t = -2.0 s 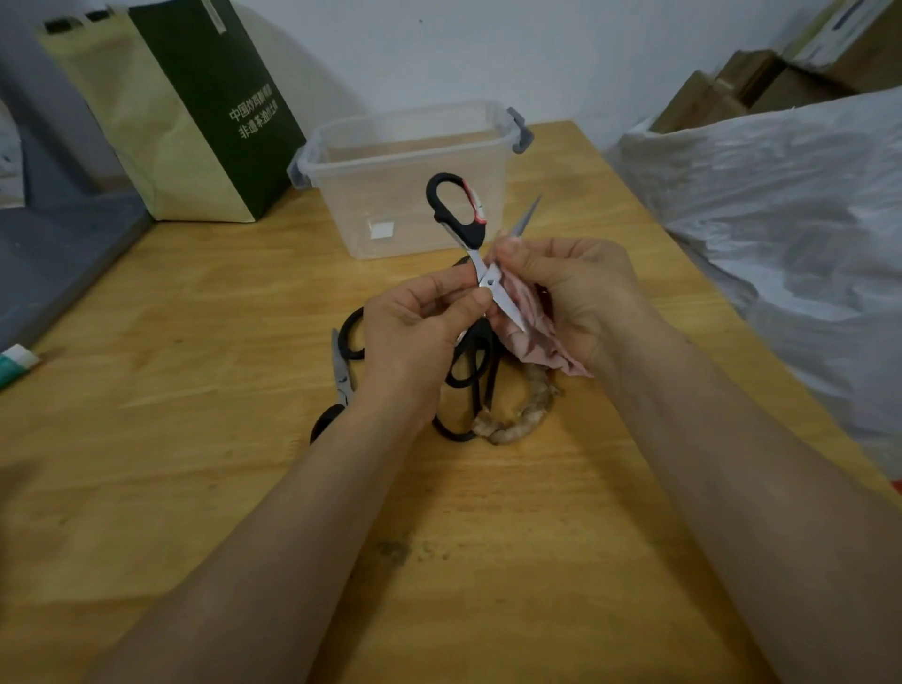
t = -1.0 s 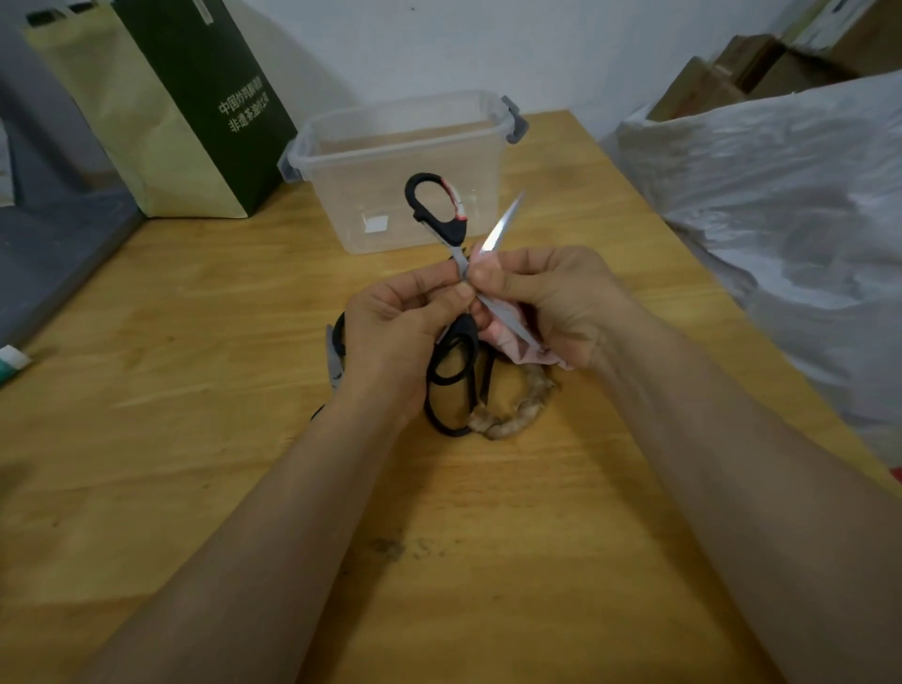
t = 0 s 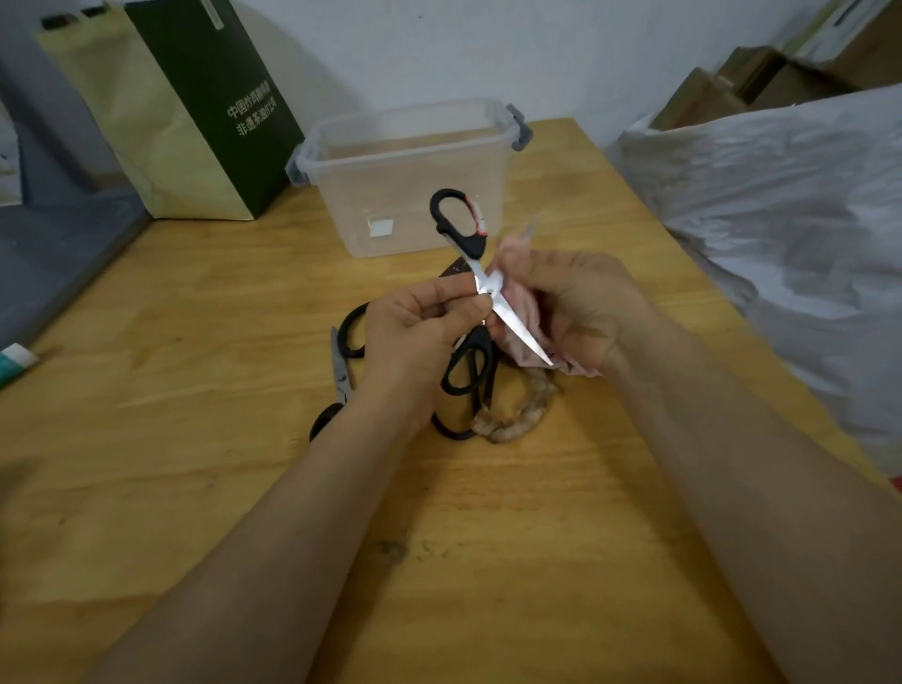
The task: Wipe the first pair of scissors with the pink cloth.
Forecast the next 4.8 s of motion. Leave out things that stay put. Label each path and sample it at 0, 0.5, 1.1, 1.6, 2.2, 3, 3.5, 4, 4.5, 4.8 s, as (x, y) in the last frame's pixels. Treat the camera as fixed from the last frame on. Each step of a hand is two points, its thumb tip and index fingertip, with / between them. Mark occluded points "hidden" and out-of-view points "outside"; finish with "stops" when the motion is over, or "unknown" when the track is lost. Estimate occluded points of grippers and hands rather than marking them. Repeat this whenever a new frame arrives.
scissors with black and red handles: (489, 285) (495, 299) (471, 280) (478, 285) (465, 276) (478, 282) (479, 277) (470, 278) (480, 280) (479, 284)
pink cloth: (527, 313) (554, 304) (517, 330) (520, 330) (527, 316) (518, 326) stops
left hand: (482, 306)/(480, 288) (486, 314)/(486, 295) (474, 300)/(470, 276) (476, 311)/(479, 281) (467, 303)/(463, 271) (482, 303)/(480, 276) (479, 305)/(477, 275) (473, 297)/(466, 267) (483, 301)/(478, 268) (483, 300)/(480, 269)
right hand: (496, 260)/(491, 270) (550, 212)/(537, 236) (475, 286)/(474, 285) (476, 287)/(479, 283) (492, 265)/(490, 274) (475, 279)/(483, 289) (480, 273)/(485, 285) (485, 277)/(474, 274) (484, 272)/(486, 269) (478, 277)/(482, 275)

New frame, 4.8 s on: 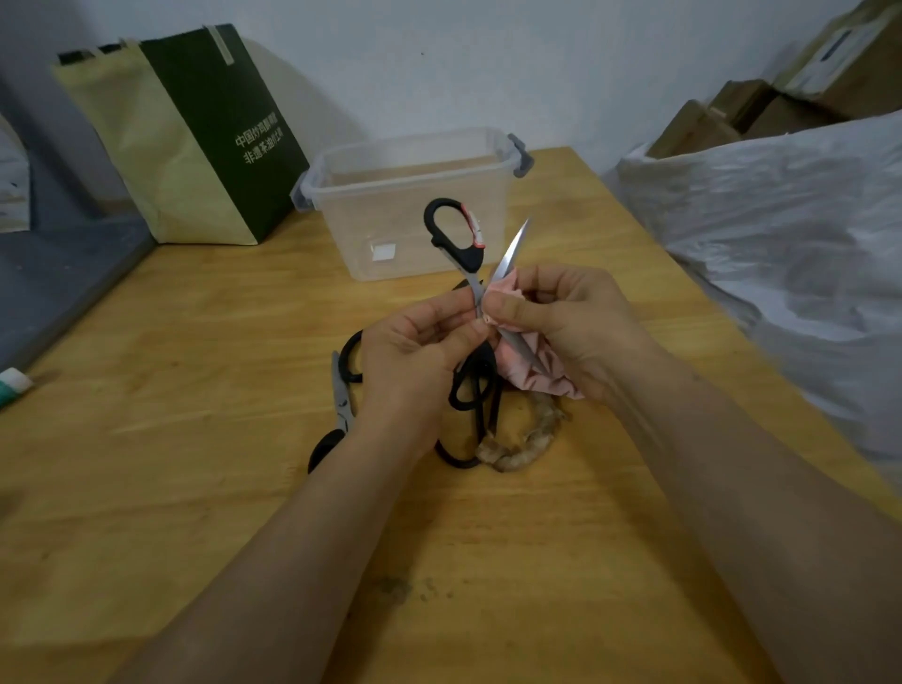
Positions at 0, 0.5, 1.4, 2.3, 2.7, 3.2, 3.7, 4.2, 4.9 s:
pink cloth: (526, 353) (534, 333) (519, 344) (535, 323) (568, 317) (509, 340) (514, 350) (507, 343) (513, 343)
left hand: (487, 324)/(484, 293) (486, 325)/(481, 293) (478, 322)/(477, 291) (488, 330)/(486, 295) (479, 331)/(478, 300) (488, 333)/(483, 289) (481, 345)/(476, 292) (479, 342)/(469, 287) (486, 350)/(480, 296)
right hand: (482, 301)/(486, 299) (497, 267)/(496, 278) (477, 284)/(476, 288) (506, 257)/(509, 267) (566, 225)/(564, 243) (464, 300)/(472, 312) (459, 282)/(466, 306) (466, 272)/(476, 301) (474, 289)/(481, 302)

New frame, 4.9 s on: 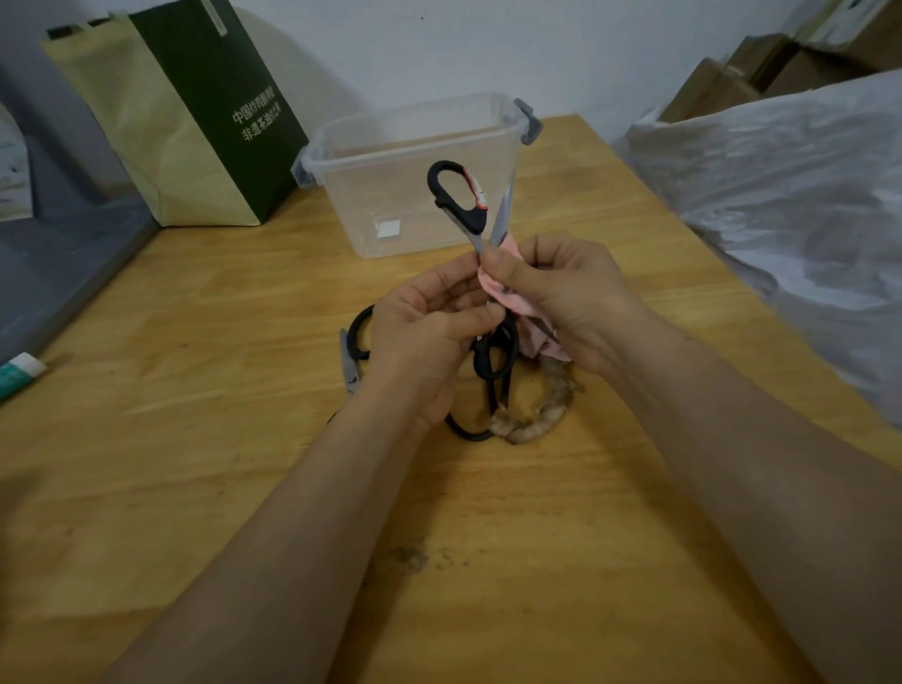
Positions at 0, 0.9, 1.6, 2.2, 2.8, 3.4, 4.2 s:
scissors with black and red handles: (492, 264) (492, 283) (484, 260) (489, 263) (494, 275) (499, 275) (501, 277)
pink cloth: (524, 313) (544, 313) (545, 319) (530, 321) (543, 325) stops
left hand: (496, 322)/(489, 266) (431, 238)/(440, 224) (485, 286)/(482, 255) (493, 289)/(493, 257) (496, 303)/(496, 276) (505, 303)/(499, 273) (515, 309)/(508, 277)
right hand: (483, 259)/(491, 272) (492, 250)/(500, 257) (495, 282)/(493, 251) (474, 261)/(491, 277) (489, 266)/(500, 280) (506, 262)/(506, 267) (494, 287)/(501, 275)

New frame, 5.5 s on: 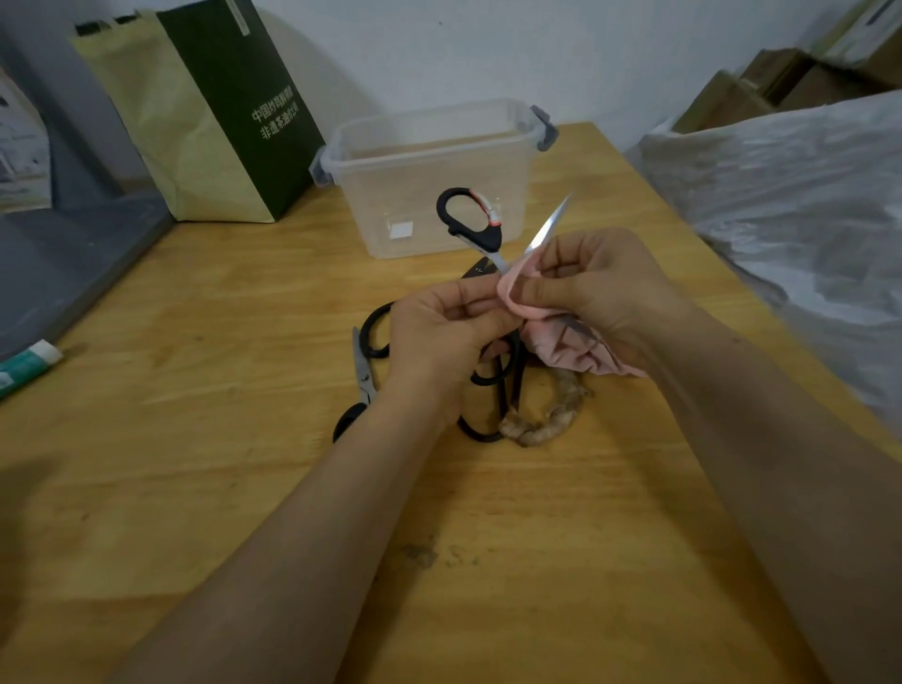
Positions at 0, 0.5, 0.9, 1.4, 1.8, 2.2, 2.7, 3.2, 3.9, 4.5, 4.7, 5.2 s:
pink cloth: (557, 334) (559, 324) (556, 325) (555, 325) (558, 329) (560, 330) (560, 330) (558, 327) (580, 302) (581, 290) (594, 299) (553, 326)
left hand: (521, 314)/(517, 285) (519, 311)/(516, 283) (517, 309)/(513, 282) (513, 301)/(508, 275) (519, 305)/(516, 282) (512, 303)/(505, 280) (513, 302)/(516, 281) (515, 296)/(511, 278) (525, 307)/(521, 289) (519, 306)/(514, 287) (504, 297)/(498, 280) (501, 308)/(505, 274)
right hand: (504, 293)/(511, 281) (518, 272)/(514, 281) (511, 276)/(512, 276) (515, 269)/(516, 266) (515, 287)/(513, 272) (518, 298)/(510, 285) (524, 284)/(516, 267) (517, 268)/(511, 279) (550, 238)/(543, 250) (563, 219)/(556, 232) (595, 223)/(585, 239) (515, 289)/(512, 294)

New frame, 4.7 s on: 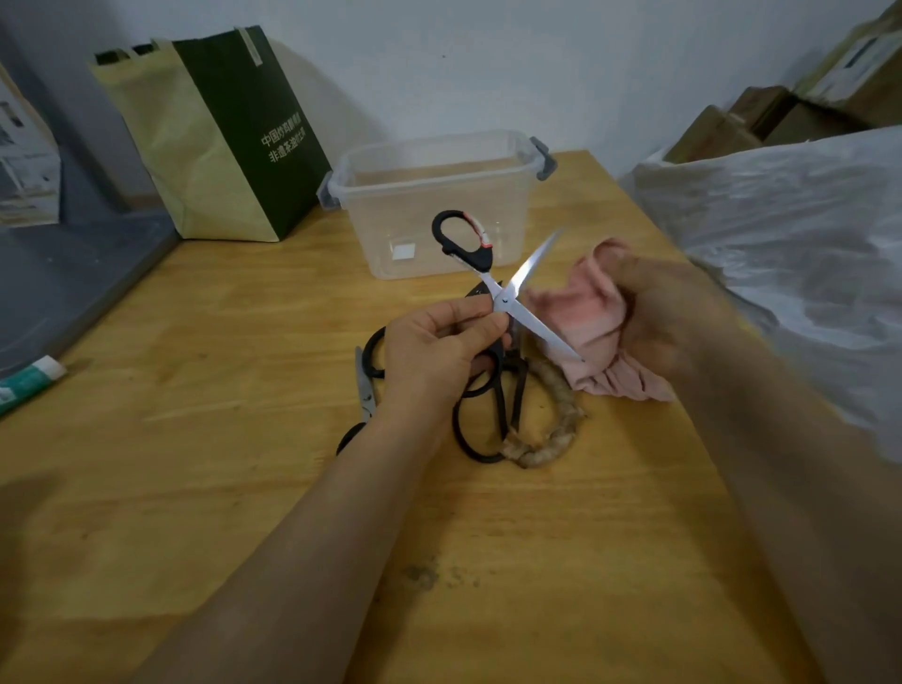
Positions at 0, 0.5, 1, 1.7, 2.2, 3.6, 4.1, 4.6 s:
scissors with black and red handles: (505, 300) (508, 297) (501, 292) (447, 264) (456, 267) (474, 261) (491, 271) (485, 300)
pink cloth: (592, 323) (552, 349) (548, 348) (565, 344) (543, 331) (550, 342) (565, 350) (552, 346)
left hand: (505, 321)/(500, 304) (502, 330)/(507, 298) (498, 323)/(499, 301) (442, 293)/(437, 271) (448, 301)/(452, 273) (455, 279)/(501, 268) (443, 308)/(476, 288) (478, 322)/(495, 316)
right hand: (593, 250)/(583, 266) (516, 313)/(513, 317) (507, 300)/(511, 315) (541, 304)/(550, 322) (530, 280)/(509, 304) (518, 286)/(516, 271) (533, 291)/(532, 281) (511, 281)/(502, 276)

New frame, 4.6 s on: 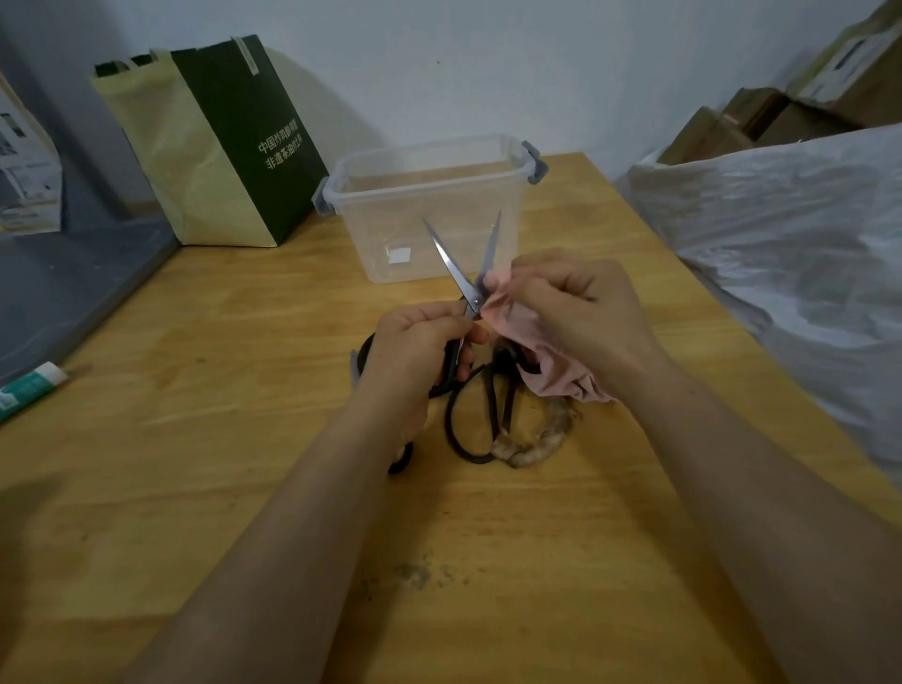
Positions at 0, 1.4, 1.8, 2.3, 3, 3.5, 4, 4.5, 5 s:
scissors with black and red handles: (475, 303) (487, 306) (486, 305) (471, 298) (493, 291) stops
pink cloth: (541, 348) (543, 367) (537, 363) (530, 350) (527, 363) (527, 365) stops
left hand: (469, 325)/(485, 319) (476, 330)/(500, 329) (472, 326)/(493, 328) (447, 310)/(485, 311) (488, 331)/(492, 296) (488, 324)/(487, 288) (491, 326)/(484, 287) (487, 323)/(473, 288) (484, 323)/(474, 289)
right hand: (499, 285)/(491, 280) (485, 318)/(485, 305) (482, 318)/(488, 299) (495, 287)/(493, 262) (485, 299)/(482, 289) (489, 292)/(484, 286) (491, 293)/(489, 286) (485, 297)/(483, 291) (483, 302)/(482, 296)

